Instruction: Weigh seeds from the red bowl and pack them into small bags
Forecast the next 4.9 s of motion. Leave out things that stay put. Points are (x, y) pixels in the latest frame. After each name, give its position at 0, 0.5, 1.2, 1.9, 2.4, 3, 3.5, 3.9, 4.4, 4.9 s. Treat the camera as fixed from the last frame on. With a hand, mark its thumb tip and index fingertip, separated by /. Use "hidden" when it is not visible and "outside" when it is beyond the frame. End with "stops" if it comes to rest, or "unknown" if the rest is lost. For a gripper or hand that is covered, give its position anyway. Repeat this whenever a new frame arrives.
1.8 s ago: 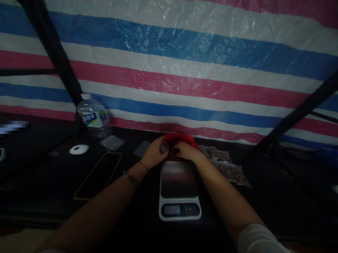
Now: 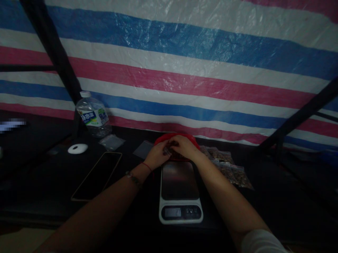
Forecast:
small clear measuring cup: (167, 150) (167, 150) (162, 146) (162, 147) (162, 146) (162, 146) (161, 145) (161, 145) (163, 148) (157, 142)
left hand: (171, 153)/(172, 142) (171, 153)/(172, 142) (166, 148)/(164, 137) (165, 148)/(165, 137) (165, 148)/(163, 137) (165, 148)/(164, 137) (165, 147)/(163, 137) (164, 147)/(163, 137) (166, 151)/(167, 137) (161, 144)/(157, 133)
right hand: (172, 147)/(167, 144) (174, 142)/(167, 143) (180, 161)/(178, 160) (174, 160)/(169, 164) (185, 162)/(178, 165) (175, 166)/(170, 155) (177, 205)/(162, 166) (181, 155)/(177, 154) (192, 163)/(189, 158) (185, 153)/(180, 150)

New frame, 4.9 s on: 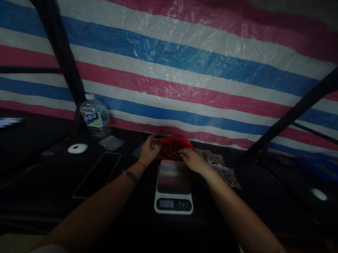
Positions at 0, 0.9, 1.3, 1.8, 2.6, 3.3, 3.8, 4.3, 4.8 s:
small clear measuring cup: (156, 144) (155, 144) (161, 147) (164, 150) stops
left hand: (160, 146)/(156, 136) (159, 147)/(156, 136) (163, 151)/(164, 140) (164, 154)/(167, 143) (166, 154)/(169, 145) (166, 154)/(169, 145) (167, 155)/(170, 147) (168, 154)/(170, 145) (168, 153)/(170, 145)
right hand: (181, 154)/(177, 152) (174, 150)/(170, 150) (173, 159)/(169, 152) (174, 152)/(170, 148) (178, 161)/(173, 153) (175, 155)/(172, 154) (175, 149)/(172, 148) (170, 148)/(167, 145) (169, 144)/(168, 145)

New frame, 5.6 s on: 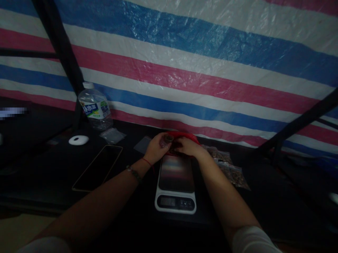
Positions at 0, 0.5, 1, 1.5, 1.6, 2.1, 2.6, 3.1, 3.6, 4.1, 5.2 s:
small clear measuring cup: (166, 141) (167, 142) (166, 143) (168, 145) (168, 145) (166, 146) (168, 146) (168, 146) (167, 144) (166, 144) (169, 148)
left hand: (169, 144)/(168, 135) (169, 146)/(169, 137) (168, 146)/(169, 137) (169, 147)/(171, 140) (169, 148)/(171, 141) (167, 149)/(168, 141) (169, 149)/(170, 142) (170, 149)/(171, 139) (169, 148)/(169, 139) (170, 147)/(170, 138) (172, 152)/(172, 136)
right hand: (176, 150)/(172, 145) (181, 151)/(176, 147) (181, 149)/(177, 146) (177, 151)/(173, 149) (176, 151)/(172, 149) (178, 147)/(174, 146) (172, 142)/(168, 140) (175, 140)/(169, 139) (174, 138)/(170, 137) (173, 141)/(170, 140) (171, 144)/(170, 145)

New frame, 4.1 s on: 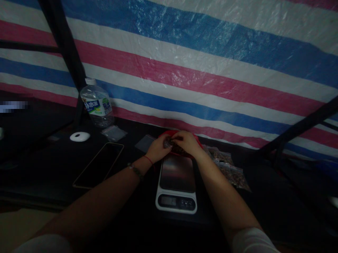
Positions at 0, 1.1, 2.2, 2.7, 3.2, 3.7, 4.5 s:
right hand: (175, 140)/(171, 139) (173, 143)/(172, 144) (173, 140)/(170, 140) (172, 141)/(170, 142) (179, 145)/(174, 145) (181, 145)/(176, 145) (176, 141)/(171, 142)

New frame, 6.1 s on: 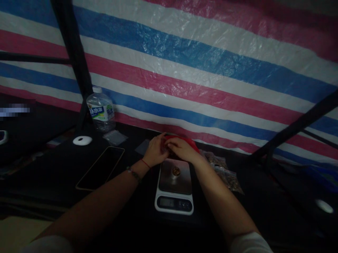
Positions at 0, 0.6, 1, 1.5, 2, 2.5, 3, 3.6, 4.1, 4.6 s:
small clear measuring cup: (175, 173) (175, 173) (175, 173) (175, 173) (175, 173) (176, 171) (184, 154) (178, 157) (184, 156) (176, 170)
small clear plastic bag: (165, 143) (174, 146) (168, 148) (163, 146) (162, 145) (165, 146) (170, 151) (173, 159) (168, 149) (161, 143)
left hand: (167, 149)/(166, 134) (166, 152)/(172, 138) (174, 156)/(173, 142) (169, 149)/(166, 144) (170, 149)/(166, 141) (171, 152)/(168, 141) (175, 159)/(174, 145) (180, 168)/(182, 152) (173, 153)/(172, 141) (166, 144)/(162, 133)
right hand: (169, 145)/(165, 147) (176, 146)/(172, 146) (170, 148)/(168, 150) (182, 153)/(178, 155) (179, 159)/(175, 160) (178, 182)/(173, 164) (183, 160)/(184, 148) (181, 161)/(180, 151) (184, 161)/(182, 147) (183, 159)/(180, 151)

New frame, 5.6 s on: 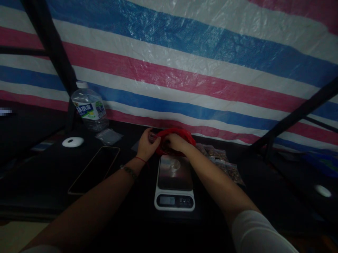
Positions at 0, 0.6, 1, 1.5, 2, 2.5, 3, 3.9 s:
small clear measuring cup: (175, 167) (175, 167) (175, 167) (175, 167) (175, 167) (173, 166) (165, 144) (165, 143)
small clear plastic bag: (153, 137) (153, 137) (153, 136) (153, 137) (156, 143) hidden hidden hidden
left hand: (159, 138)/(153, 129) (159, 138)/(154, 129) (159, 138)/(153, 129) (159, 138)/(154, 129) (160, 147)/(163, 142) (176, 176)/(178, 163) (171, 149)/(166, 145) (169, 147)/(167, 141)
right hand: (168, 144)/(163, 145) (161, 152)/(157, 147) (169, 148)/(166, 147) (170, 148)/(166, 149) (169, 147)/(166, 148) (174, 144)/(170, 143) (167, 137)/(163, 136) (172, 141)/(161, 139)

